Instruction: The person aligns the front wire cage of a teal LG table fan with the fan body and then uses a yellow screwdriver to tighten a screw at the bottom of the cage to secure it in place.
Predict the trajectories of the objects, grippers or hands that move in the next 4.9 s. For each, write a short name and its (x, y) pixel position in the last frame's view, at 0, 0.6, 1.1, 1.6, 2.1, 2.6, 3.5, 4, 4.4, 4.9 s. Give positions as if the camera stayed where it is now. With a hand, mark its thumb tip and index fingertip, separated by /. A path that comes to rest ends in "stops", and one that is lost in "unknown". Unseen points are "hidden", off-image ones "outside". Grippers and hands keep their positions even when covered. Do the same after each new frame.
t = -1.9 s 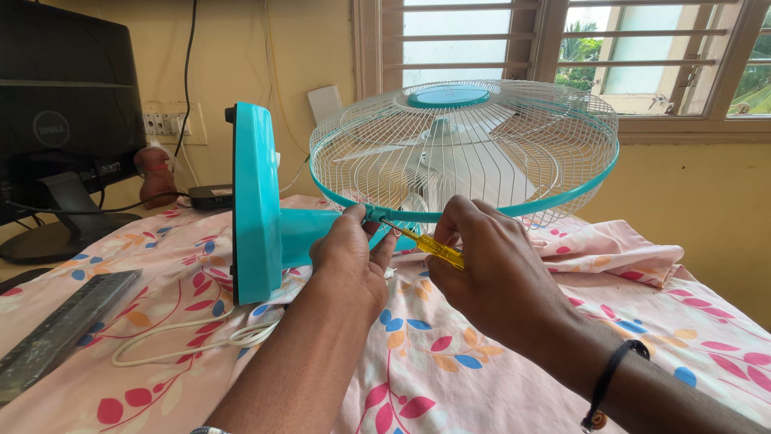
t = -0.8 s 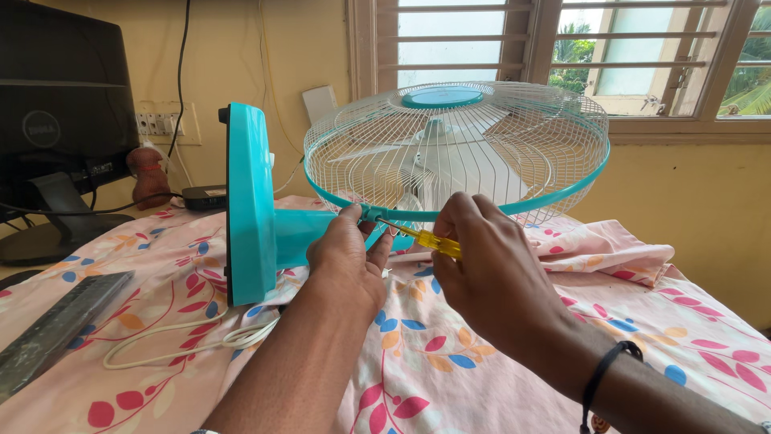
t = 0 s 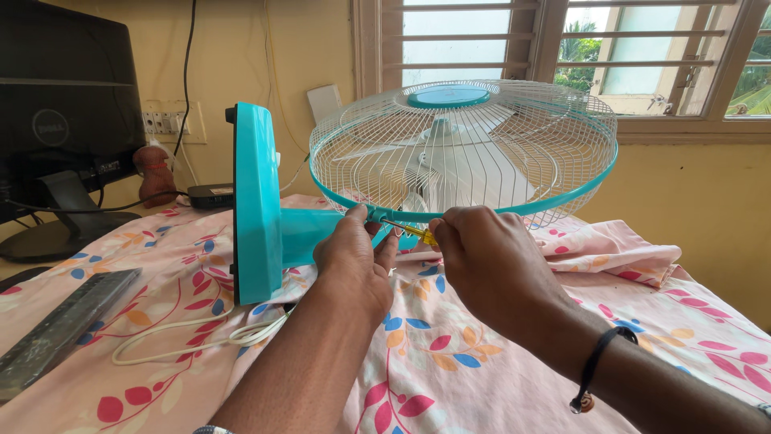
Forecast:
right hand: (436, 223)/(447, 242) (441, 241)/(445, 229) (442, 223)/(448, 237) (450, 241)/(454, 232) (436, 238)/(446, 242) (439, 261)/(450, 246) (422, 257)/(449, 239) (442, 241)/(448, 239) (425, 261)/(456, 243) (448, 234)/(449, 226)

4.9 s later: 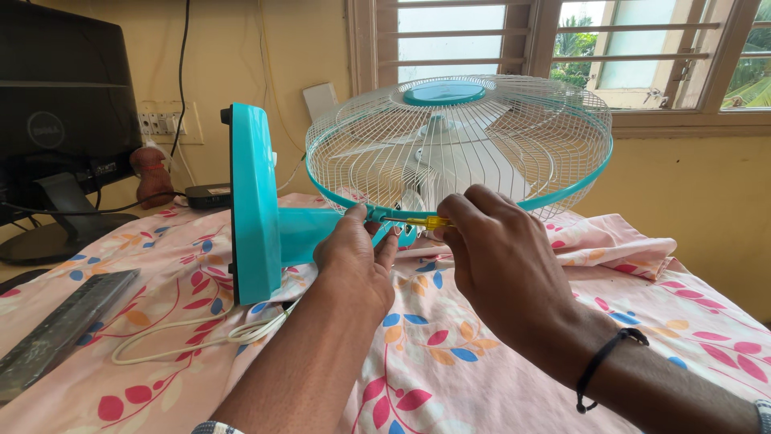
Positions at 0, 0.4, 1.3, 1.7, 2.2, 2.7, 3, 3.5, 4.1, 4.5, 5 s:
yellow screwdriver: (434, 222) (428, 240) (432, 223) (460, 237) (462, 232) (480, 221) (459, 230) (438, 212) (436, 209) (430, 209) (427, 207)
left hand: (359, 204)/(366, 214) (359, 203)/(368, 214) (364, 202)/(374, 216) (383, 202)/(390, 209) (368, 208)/(377, 217) (354, 196)/(362, 203) (354, 190)/(361, 199) (352, 188)/(358, 197) (350, 187)/(356, 195) stops
right hand: (445, 227)/(446, 219) (438, 232)/(450, 243) (441, 221)/(447, 222) (465, 211)/(480, 257) (466, 245)/(467, 227) (508, 229)/(513, 231) (491, 237)/(483, 230) (461, 215)/(456, 210) (457, 211)/(450, 206) (451, 213)/(443, 208) (448, 213)/(442, 205)

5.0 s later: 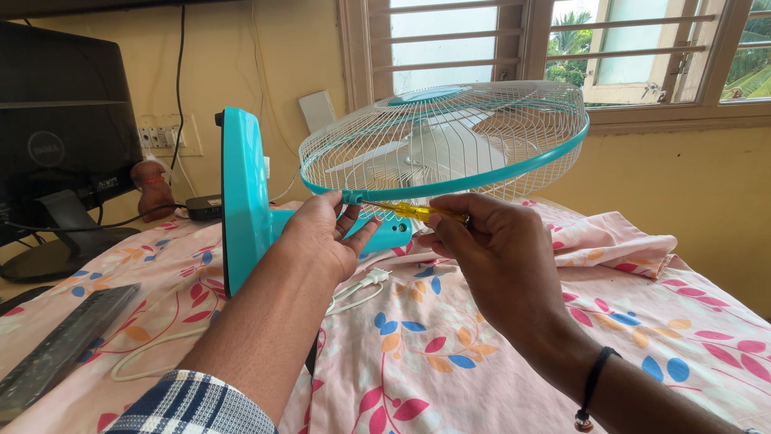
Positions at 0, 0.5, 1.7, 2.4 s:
right hand: (439, 218)/(433, 209) (432, 209)/(428, 193) (425, 204)/(429, 205) (411, 227)/(414, 208)

